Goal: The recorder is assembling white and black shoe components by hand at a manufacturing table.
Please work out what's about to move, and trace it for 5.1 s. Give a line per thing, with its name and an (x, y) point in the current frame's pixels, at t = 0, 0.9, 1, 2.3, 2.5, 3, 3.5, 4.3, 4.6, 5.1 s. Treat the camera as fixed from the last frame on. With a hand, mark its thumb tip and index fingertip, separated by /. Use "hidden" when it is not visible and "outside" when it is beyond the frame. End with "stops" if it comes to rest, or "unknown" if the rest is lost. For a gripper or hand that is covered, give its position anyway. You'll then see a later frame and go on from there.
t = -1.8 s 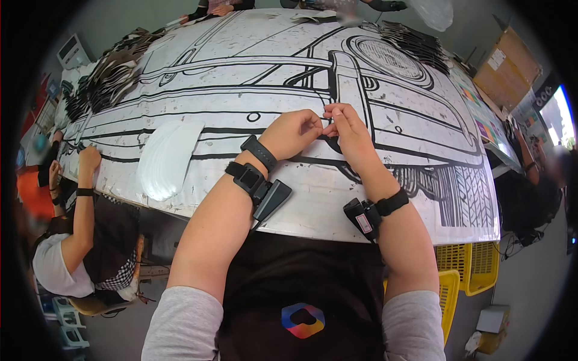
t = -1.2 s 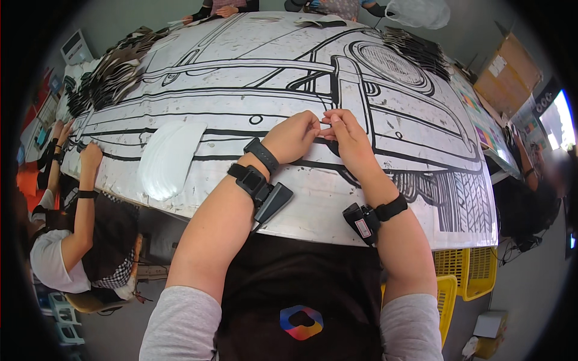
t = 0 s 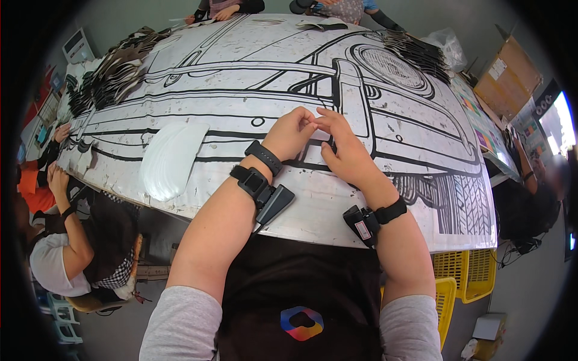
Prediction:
left hand: (314, 127)/(311, 123) (315, 120)/(315, 110) (328, 129)/(329, 108) (349, 143)/(353, 142) (347, 153)/(358, 141) (349, 163)/(357, 143) (335, 124)/(345, 129) (302, 111)/(334, 95) (348, 143)/(359, 124) (347, 158)/(363, 142)
right hand: (328, 146)/(318, 122) (333, 140)/(328, 123) (336, 139)/(336, 135) (323, 147)/(322, 147) (325, 149)/(329, 149) (328, 148)/(329, 147) (325, 150)/(323, 148) (331, 146)/(332, 145) (322, 152)/(321, 133) (319, 153)/(314, 134)

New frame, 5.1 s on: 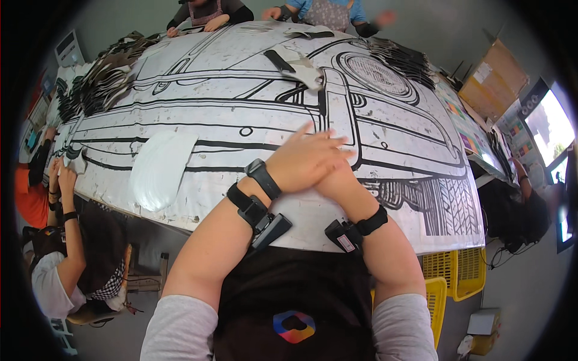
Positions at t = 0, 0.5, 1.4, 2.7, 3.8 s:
beige shoe heel panel with black collar: (296, 69) (296, 69) (286, 74) (135, 10) hidden
left hand: (330, 166)/(345, 150) (340, 176)/(354, 148) (273, 84)/(271, 81) (111, 39)/(132, 35) (283, 92)/(280, 93)
right hand: (302, 162)/(297, 143) (334, 127)/(294, 125) (346, 119)/(338, 117) (378, 132)/(375, 133) (361, 138)/(359, 137)

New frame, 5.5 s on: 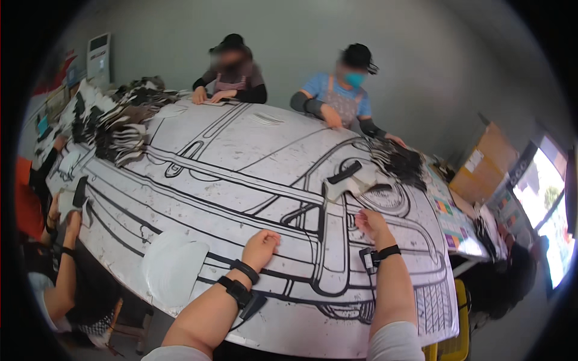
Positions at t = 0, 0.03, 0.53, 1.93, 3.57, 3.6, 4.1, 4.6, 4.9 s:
beige shoe heel panel with black collar: (348, 180) (348, 180) (338, 185) (293, 227) (114, 194) stops
beige shoe heel panel with black collar: (377, 185) (377, 185) (377, 185) (377, 185) (295, 300) (295, 301) (299, 320) stops
white half-oval heel stiffener: hidden hidden hidden hidden (175, 255) (176, 256) (247, 303) (307, 329) (303, 326)
left hand: (273, 239)/(277, 239) (274, 240)/(278, 240) (279, 238)/(281, 239) (246, 220)/(265, 227) (178, 276)/(162, 257) (177, 275)/(162, 257) (207, 333)/(203, 312) (285, 336)/(279, 311) (275, 329)/(261, 308)
right hand: (362, 210)/(360, 214) (358, 205)/(355, 210) (346, 186)/(346, 190) (285, 248)/(287, 258) (368, 325)/(371, 313) (368, 325)/(371, 314) (369, 348)/(378, 330) (332, 334)/(353, 322) (331, 333)/(349, 326)

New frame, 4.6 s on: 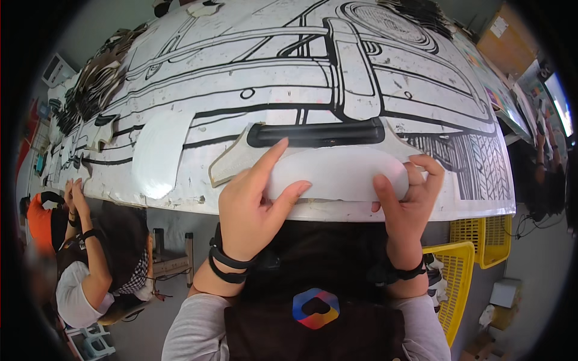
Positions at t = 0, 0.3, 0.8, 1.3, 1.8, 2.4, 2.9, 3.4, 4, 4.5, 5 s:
white half-oval heel stiffener: (334, 175) (328, 171) (323, 178) (328, 178) (323, 179) (331, 188) (343, 189) (340, 189) (338, 186) (332, 189) (327, 194)
left hand: (303, 191)/(283, 150) (287, 184)/(257, 151) (280, 186)/(280, 170) (284, 186)/(290, 171) (285, 187)/(292, 172) (290, 200)/(298, 185) (276, 207)/(268, 187) (251, 207)/(250, 205) (254, 218)/(262, 218) (340, 205)/(365, 187) (353, 204)/(357, 196)
right hand: (375, 181)/(401, 157) (373, 181)/(397, 165) (362, 184)/(376, 196) (362, 184)/(381, 185) (356, 188)/(365, 188) (368, 197)/(370, 185) (298, 194)/(288, 175) (283, 203)/(287, 184) (304, 204)/(298, 187) (410, 208)/(401, 203) (388, 220)/(383, 211)

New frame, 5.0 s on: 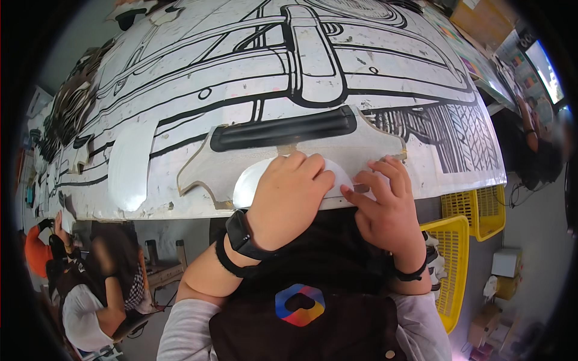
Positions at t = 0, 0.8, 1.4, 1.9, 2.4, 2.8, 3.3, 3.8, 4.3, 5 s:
beige shoe heel panel with black collar: (287, 152) (269, 150) (275, 59) (280, 57) (274, 61) (278, 63) (279, 63) (281, 52) (285, 46) (284, 46)
white half-oval heel stiffener: (294, 183) (285, 175) (243, 47) (273, 40) (265, 37) (266, 40) (275, 39) (278, 33) stops
right hand: (362, 203)/(355, 193) (313, 116)/(304, 99) (293, 75)/(286, 60) (308, 79)/(309, 75) (305, 79)/(303, 81) (307, 80)/(303, 83) (309, 79)/(304, 82) (311, 73)/(305, 74) (310, 72)/(308, 69) (310, 72)/(307, 69)

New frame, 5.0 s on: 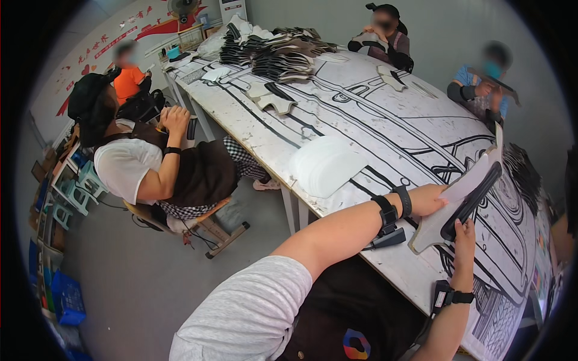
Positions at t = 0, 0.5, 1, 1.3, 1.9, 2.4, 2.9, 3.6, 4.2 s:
beige shoe heel panel with black collar: (462, 198) (462, 198) (464, 202) (467, 197) (461, 205) (457, 192) (457, 198) (451, 216) (465, 193)
left hand: (446, 203)/(453, 193) (446, 202)/(454, 192) (448, 203)/(456, 194) (451, 200)/(458, 189) (442, 206)/(454, 200) (436, 194)/(447, 173) (449, 205)/(442, 205) (426, 219)/(421, 216) (430, 183)/(435, 175)
right hand: (458, 221)/(457, 217) (458, 221)/(457, 217) (459, 221)/(457, 219) (465, 222)/(480, 215) (472, 232)/(478, 211) (461, 226)/(469, 218) (454, 208)/(456, 214) (435, 223)/(436, 224) (462, 221)/(468, 214)

